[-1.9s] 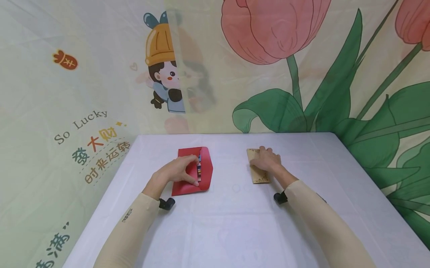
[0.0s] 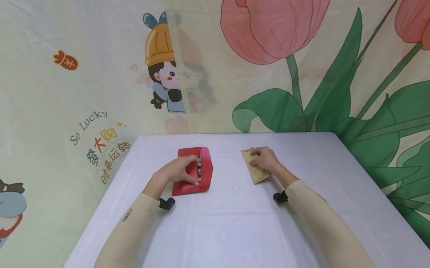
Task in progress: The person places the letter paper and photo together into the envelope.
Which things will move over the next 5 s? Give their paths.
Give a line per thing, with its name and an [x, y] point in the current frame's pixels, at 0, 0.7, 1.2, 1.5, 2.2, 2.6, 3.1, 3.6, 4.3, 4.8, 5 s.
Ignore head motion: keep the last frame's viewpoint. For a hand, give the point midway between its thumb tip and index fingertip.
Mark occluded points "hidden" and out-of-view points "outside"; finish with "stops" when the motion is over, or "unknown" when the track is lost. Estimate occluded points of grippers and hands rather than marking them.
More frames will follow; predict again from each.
folded tan letter paper: [255, 166] [245, 159] [243, 165] [242, 164] [235, 161] [227, 159] [223, 159] [219, 160] [217, 161] [213, 163] [212, 164]
right hand: [249, 158] [247, 151] [243, 158] [242, 157] [233, 152] [227, 151] [222, 151] [219, 152] [217, 153] [213, 155] [211, 156]

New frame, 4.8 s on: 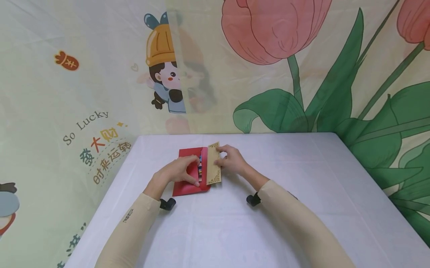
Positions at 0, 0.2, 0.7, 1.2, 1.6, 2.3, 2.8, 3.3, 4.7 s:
folded tan letter paper: [214, 164] [213, 164] [210, 165] [208, 166] [207, 167] stops
right hand: [214, 155] [212, 156] [210, 157] [207, 157] [207, 158] [205, 159] [204, 160] [206, 157] [204, 161]

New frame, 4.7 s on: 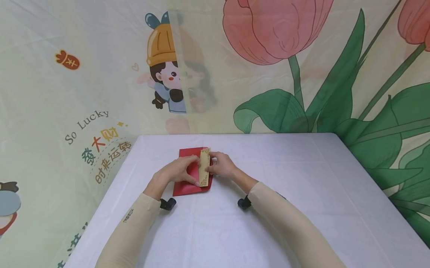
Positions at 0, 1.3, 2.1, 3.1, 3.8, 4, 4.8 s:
right hand: [204, 161] [202, 162] [199, 165] [198, 169] stops

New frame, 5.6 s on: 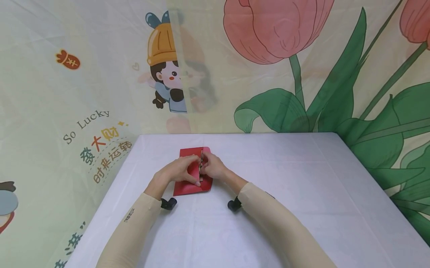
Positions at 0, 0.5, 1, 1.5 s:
right hand: [197, 163] [199, 160] [205, 161] [210, 161]

